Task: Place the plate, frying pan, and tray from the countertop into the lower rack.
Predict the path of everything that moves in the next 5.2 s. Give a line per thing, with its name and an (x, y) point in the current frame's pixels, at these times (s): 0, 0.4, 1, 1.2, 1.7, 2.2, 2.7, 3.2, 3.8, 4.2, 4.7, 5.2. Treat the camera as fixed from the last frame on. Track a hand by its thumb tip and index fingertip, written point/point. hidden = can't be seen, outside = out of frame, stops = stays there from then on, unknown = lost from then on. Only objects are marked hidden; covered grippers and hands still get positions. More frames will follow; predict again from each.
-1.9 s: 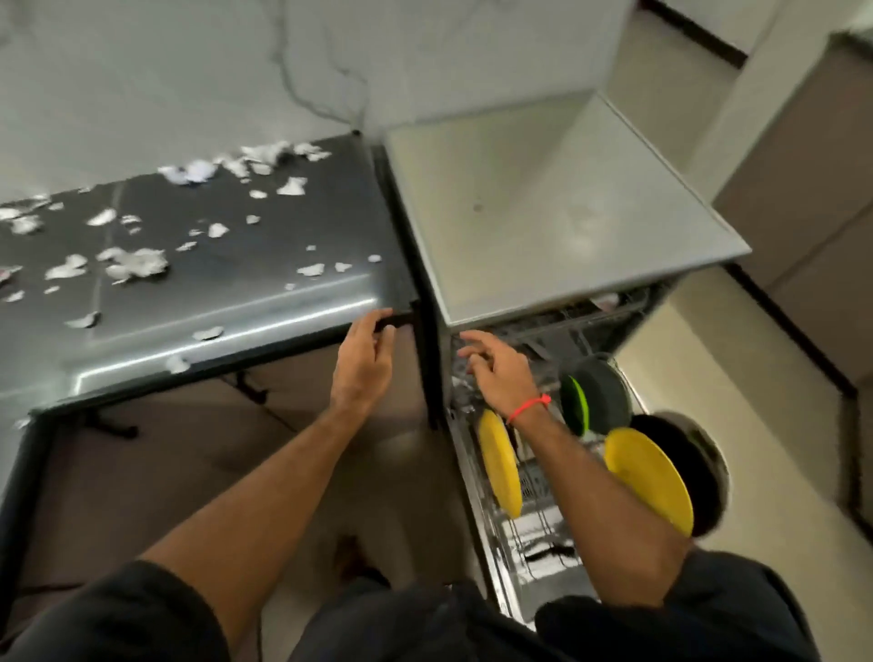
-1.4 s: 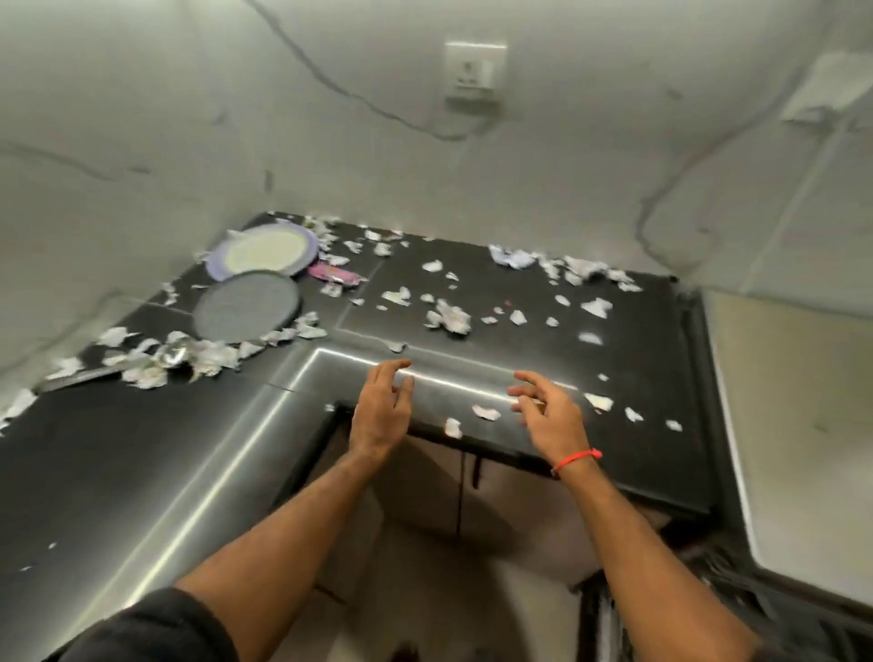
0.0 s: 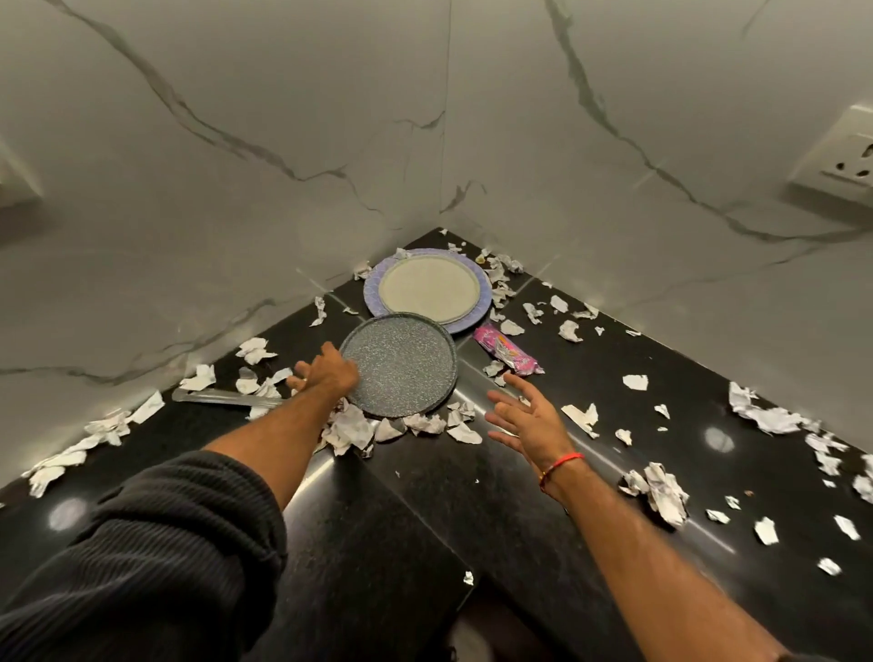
dark gray speckled plate: (397, 364) (422, 355) outside outside hidden hidden outside outside outside stops
left hand: (349, 365)/(331, 353) (379, 328)/(373, 323) outside outside unknown
right hand: (496, 410)/(505, 380) (539, 433)/(552, 403) outside outside unknown

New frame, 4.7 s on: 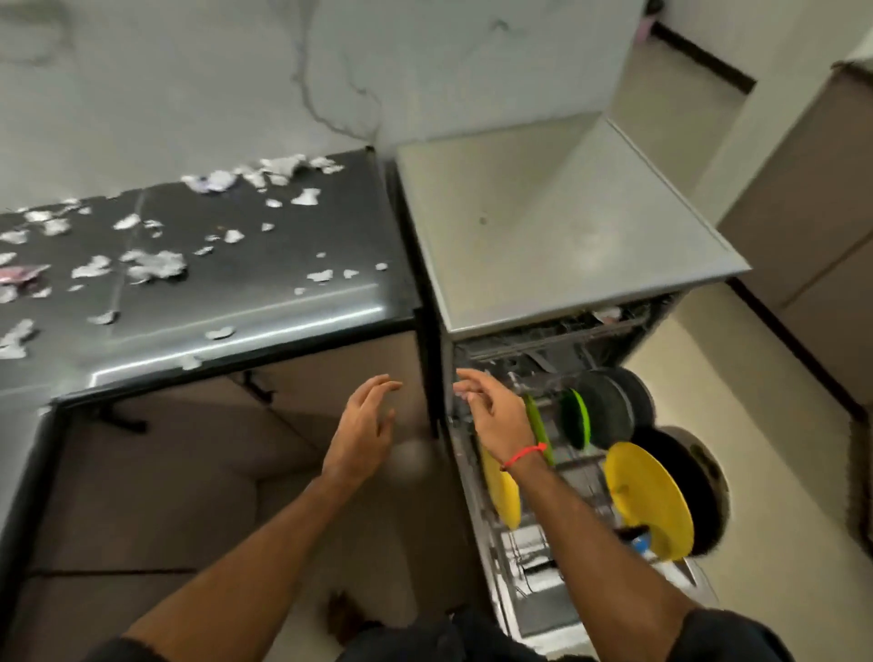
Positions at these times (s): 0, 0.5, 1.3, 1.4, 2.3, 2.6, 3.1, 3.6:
steel ladle: hidden outside outside outside outside outside (298, 416) (516, 510)
left hand: (388, 418)/(399, 387) (46, 422)/(34, 389) outside outside outside outside (252, 376)/(272, 401) (459, 485)/(471, 493)
right hand: (477, 398)/(459, 378) (148, 367)/(119, 349) outside outside outside (7, 374)/(13, 383) (374, 440)/(399, 446) (543, 524)/(576, 514)

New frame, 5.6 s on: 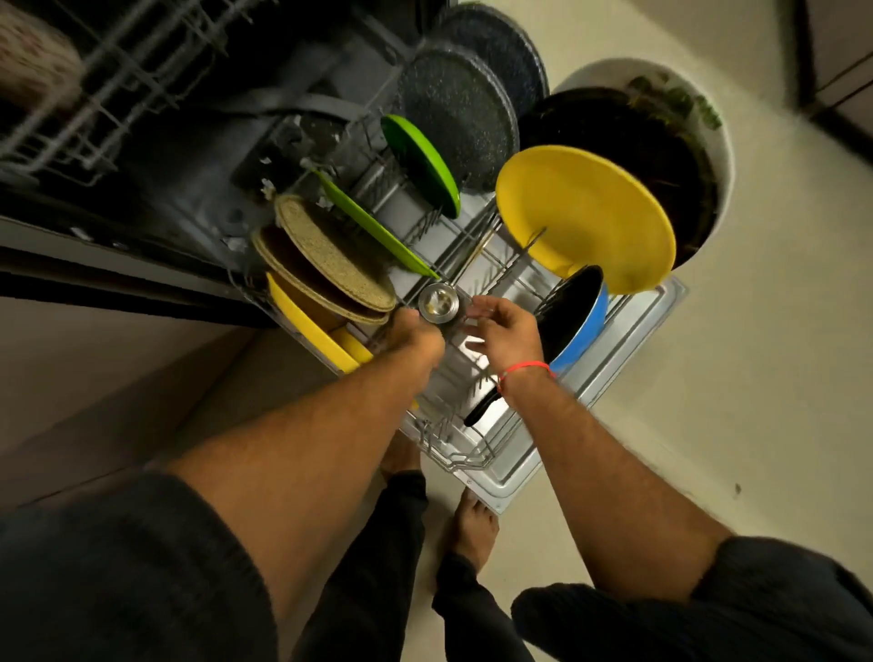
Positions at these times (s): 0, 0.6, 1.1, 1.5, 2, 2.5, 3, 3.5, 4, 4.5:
left hand: (427, 331)/(424, 318) outside unknown
right hand: (480, 329)/(471, 306) outside unknown

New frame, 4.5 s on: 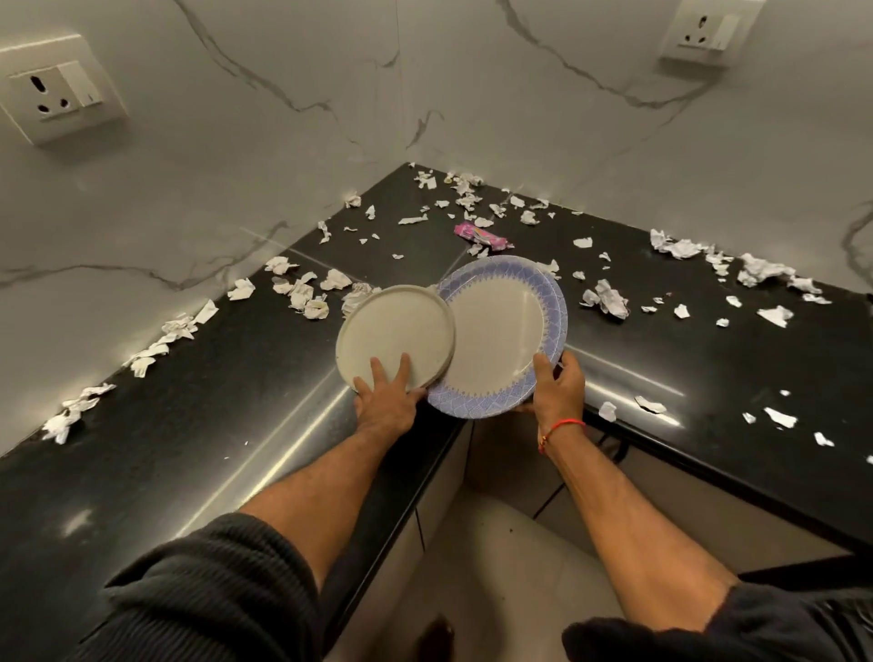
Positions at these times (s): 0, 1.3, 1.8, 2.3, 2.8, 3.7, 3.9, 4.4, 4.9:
white plate with blue patterned rim: (491, 337) outside outside outside outside outside outside outside outside
left hand: (418, 389)/(404, 356) outside outside outside outside outside outside outside outside
right hand: (541, 355)/(539, 352) outside outside outside outside outside outside outside outside

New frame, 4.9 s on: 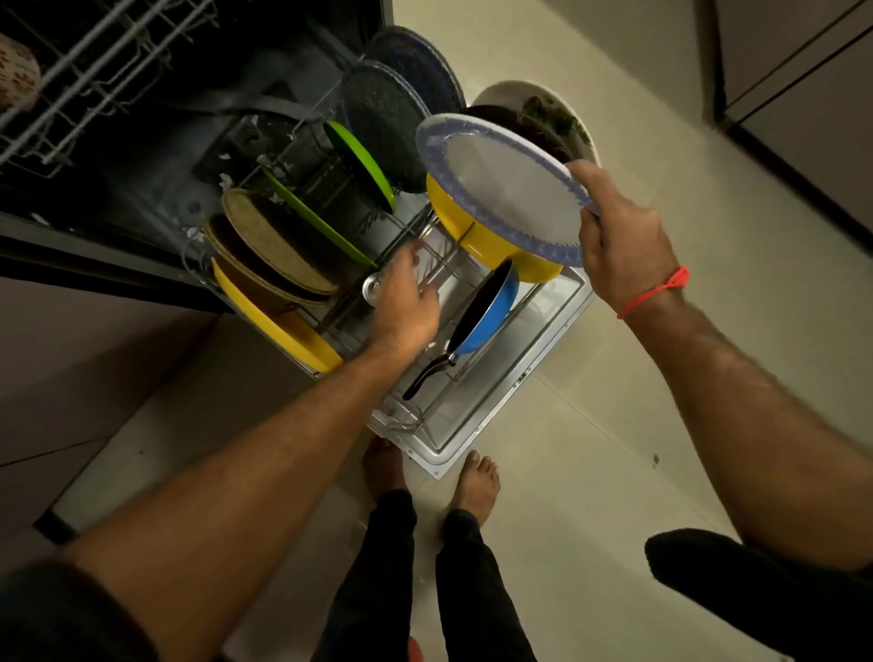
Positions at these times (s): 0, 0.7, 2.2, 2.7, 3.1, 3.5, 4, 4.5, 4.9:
white plate with blue patterned rim: (509, 188) (495, 223) (483, 216) stops
left hand: (428, 288)/(420, 240) (431, 212)/(455, 151) unknown
right hand: (596, 213)/(580, 165) (534, 260)/(531, 195) outside unknown

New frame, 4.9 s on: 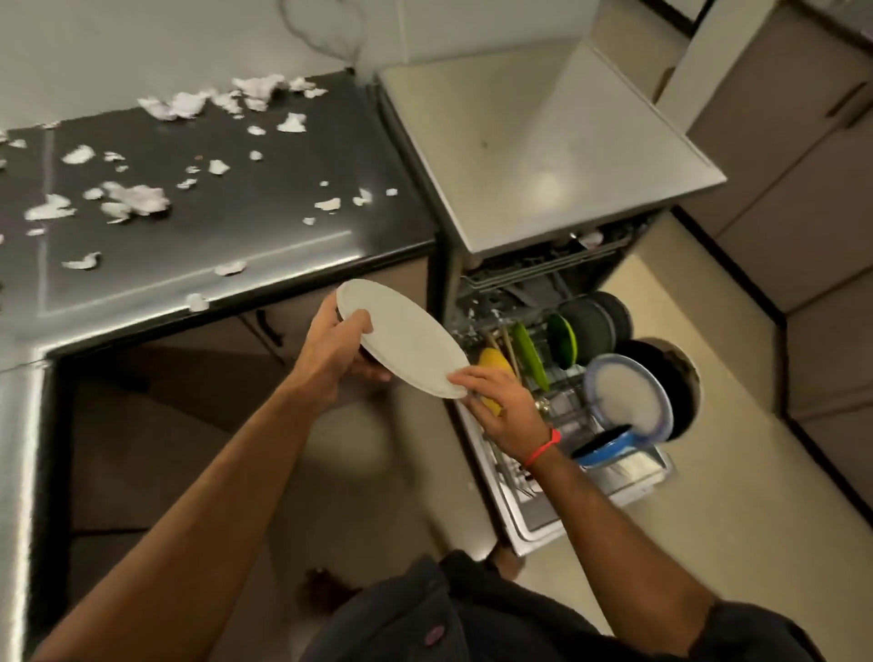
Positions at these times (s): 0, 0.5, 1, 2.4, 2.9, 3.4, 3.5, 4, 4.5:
small cream plate: (402, 338) (547, 347) (585, 344) (553, 328) stops
left hand: (377, 330)/(377, 299) (538, 341)/(525, 317) (555, 365)/(544, 351) (543, 371)/(547, 364) (543, 369)/(545, 364) (544, 365)/(546, 359) (545, 365)/(547, 358) (555, 371)/(559, 362) (588, 435)/(582, 408)
right hand: (474, 397)/(461, 377) (583, 395)/(577, 376) (606, 360)/(630, 345) (578, 350)/(575, 319) (573, 349)/(582, 310) (584, 352)/(595, 314) (592, 354)/(598, 318) (600, 372)/(597, 345) (642, 421)/(627, 397)

